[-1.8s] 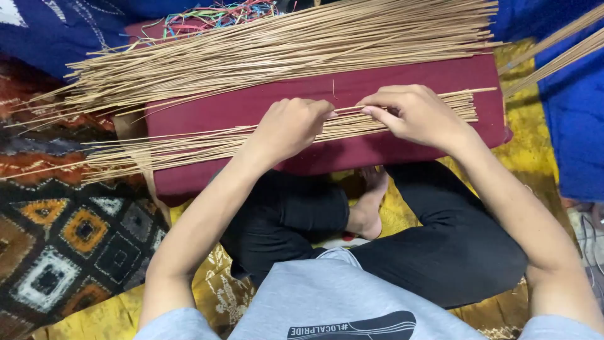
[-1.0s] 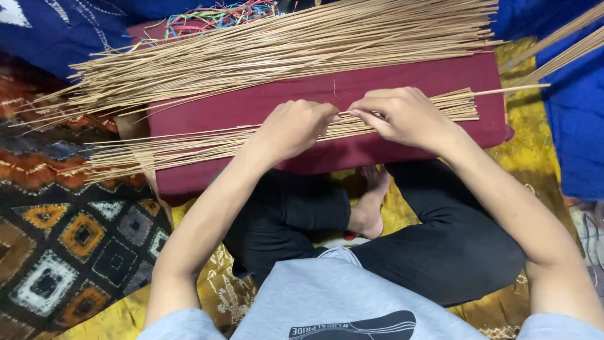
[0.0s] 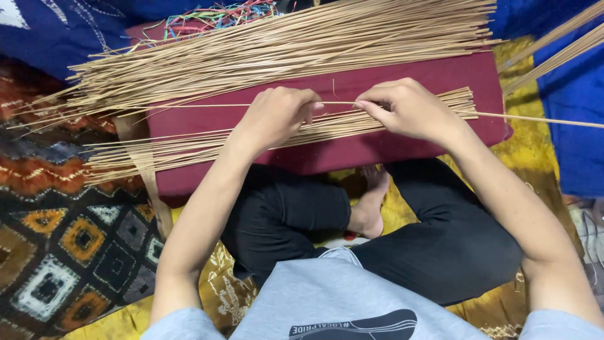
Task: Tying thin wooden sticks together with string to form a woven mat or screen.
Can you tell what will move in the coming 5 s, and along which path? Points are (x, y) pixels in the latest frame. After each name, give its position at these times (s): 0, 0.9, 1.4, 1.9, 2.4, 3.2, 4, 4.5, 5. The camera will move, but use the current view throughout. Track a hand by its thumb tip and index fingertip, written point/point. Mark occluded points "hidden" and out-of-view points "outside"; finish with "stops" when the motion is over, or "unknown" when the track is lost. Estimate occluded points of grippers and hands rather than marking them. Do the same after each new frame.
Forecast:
thin wooden stick: (373, 104) (413, 113) (430, 125) (454, 129) (462, 139) (464, 152) (465, 124) (458, 103) (469, 101)
left hand: (313, 105)/(316, 110) (307, 103)/(311, 108) (320, 115)/(322, 122) (311, 108)/(315, 112) (317, 117)/(319, 124) (324, 119)/(317, 116) (314, 120)/(319, 125) (317, 109)/(320, 118) (315, 105)/(316, 113)
right hand: (362, 105)/(354, 106) (350, 105)/(341, 107) (346, 114)/(336, 119) (349, 112)/(340, 120) (346, 119)/(352, 138) (345, 117)/(340, 132) (350, 113)/(349, 128) (344, 105)/(345, 114) (342, 103)/(341, 107)

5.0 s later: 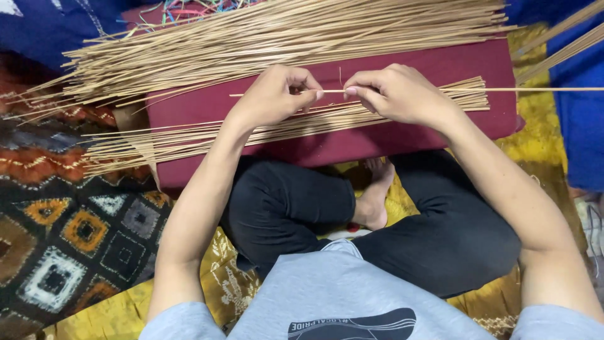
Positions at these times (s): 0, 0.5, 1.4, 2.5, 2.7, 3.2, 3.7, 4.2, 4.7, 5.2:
thin wooden stick: (483, 90) (487, 86) (487, 115) (494, 139) (505, 146) (514, 146) (528, 142) (527, 151) (423, 107) (366, 76)
left hand: (321, 93)/(322, 102) (313, 100)/(318, 106) (315, 108)/(315, 110) (314, 104)/(325, 105) (326, 114)/(332, 116) (317, 98)/(323, 100) (334, 107)/(337, 109) (319, 81)/(323, 38) (320, 71)/(337, 73) (294, 47)/(311, 44)
right hand: (349, 91)/(347, 96) (351, 89)/(353, 103) (349, 104)/(350, 120) (350, 111)/(345, 128) (351, 120)/(336, 132) (360, 109)/(356, 127) (360, 107)/(371, 129) (352, 85)/(354, 103) (344, 88)/(350, 106) (360, 78)/(343, 79)

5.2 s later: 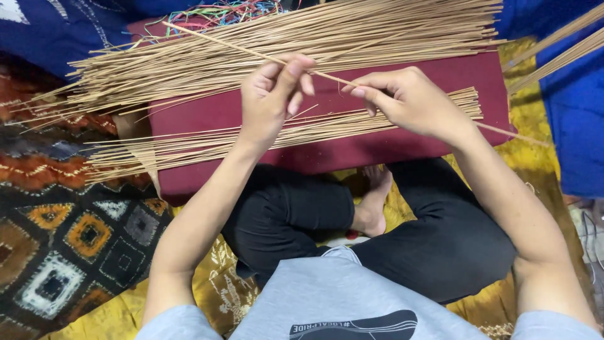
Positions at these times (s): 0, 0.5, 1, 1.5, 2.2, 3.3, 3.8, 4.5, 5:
thin wooden stick: (363, 88) (342, 89) (282, 95) (267, 118) (263, 99) (316, 104) (293, 109) (268, 123) (259, 124)
left hand: (295, 61)/(311, 57) (330, 88)/(343, 82) (330, 94)/(344, 91) (347, 109)/(360, 105) (332, 102)/(348, 90) (333, 105)/(328, 105) (333, 108)/(318, 108) (334, 109)/(320, 111) (336, 107)/(330, 110)
right hand: (358, 89)/(342, 91) (358, 93)/(344, 95) (363, 95)/(346, 97) (349, 105)/(343, 118) (363, 92)/(348, 94) (361, 102)/(347, 104) (366, 100)/(354, 103) (365, 99)/(357, 101) (356, 105)/(349, 107)

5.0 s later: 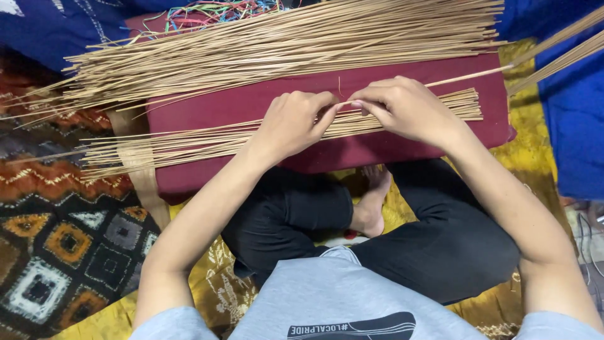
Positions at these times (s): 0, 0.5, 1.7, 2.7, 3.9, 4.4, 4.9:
thin wooden stick: (260, 123) (237, 134) (188, 149) (196, 145) hidden hidden hidden
left hand: (338, 107)/(332, 110) (335, 107)/(323, 111) (349, 114)/(341, 111) (334, 105)/(327, 108) (328, 127)/(327, 122) (326, 135)/(329, 115) (326, 128)/(328, 118)
right hand: (358, 104)/(351, 106) (368, 98)/(361, 99) (362, 109)/(360, 114) (393, 86)/(390, 83) (393, 114)/(388, 114) (381, 138)/(375, 110) (386, 127)/(385, 113)

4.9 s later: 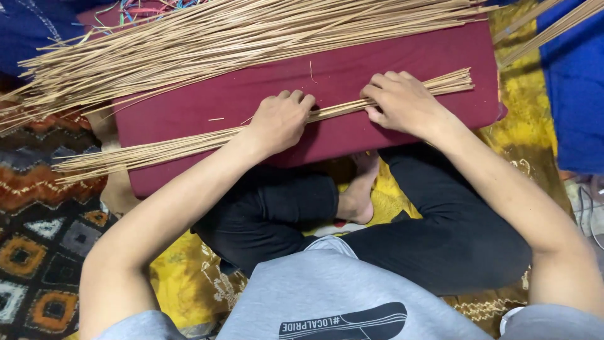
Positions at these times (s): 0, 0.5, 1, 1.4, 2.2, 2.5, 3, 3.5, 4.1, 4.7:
thin wooden stick: hidden hidden hidden (241, 69) (184, 129) (144, 133) (135, 131) (136, 132) (139, 137) (150, 150)
left hand: (302, 118)/(305, 107) (287, 68)/(283, 34) (252, 53)/(267, 47) (292, 55)/(296, 45) (299, 91)/(307, 95) (305, 96)/(309, 101) (305, 88)/(310, 89) (305, 84)/(309, 84) (309, 90)/(309, 95) (301, 100)/(317, 95)
right hand: (369, 112)/(367, 96) (321, 49)/(316, 36) (321, 31)/(317, 29) (329, 46)/(310, 41) (351, 79)/(343, 82) (338, 91)/(328, 92) (338, 82)/(326, 84) (356, 57)/(346, 61) (338, 88)/(327, 79) (342, 92)/(337, 89)

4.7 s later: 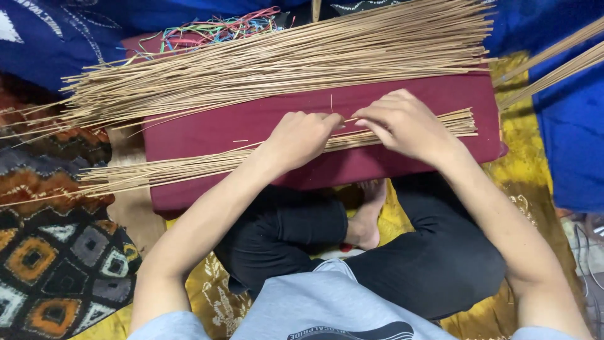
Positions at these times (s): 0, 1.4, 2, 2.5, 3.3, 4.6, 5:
thin wooden stick: (179, 165) (246, 126) (297, 120) (302, 117) (303, 114) stops
left hand: (323, 128)/(337, 124) (323, 119)/(331, 117) (330, 121)/(335, 118) (318, 121)/(329, 121) (314, 114)/(315, 124) (310, 114)/(312, 119) (314, 115)/(301, 119)
right hand: (362, 123)/(357, 120) (368, 114)/(358, 113) (355, 116)/(352, 114) (366, 111)/(359, 113) (352, 108)/(350, 106) (342, 108)/(340, 108) (339, 111)/(336, 113)

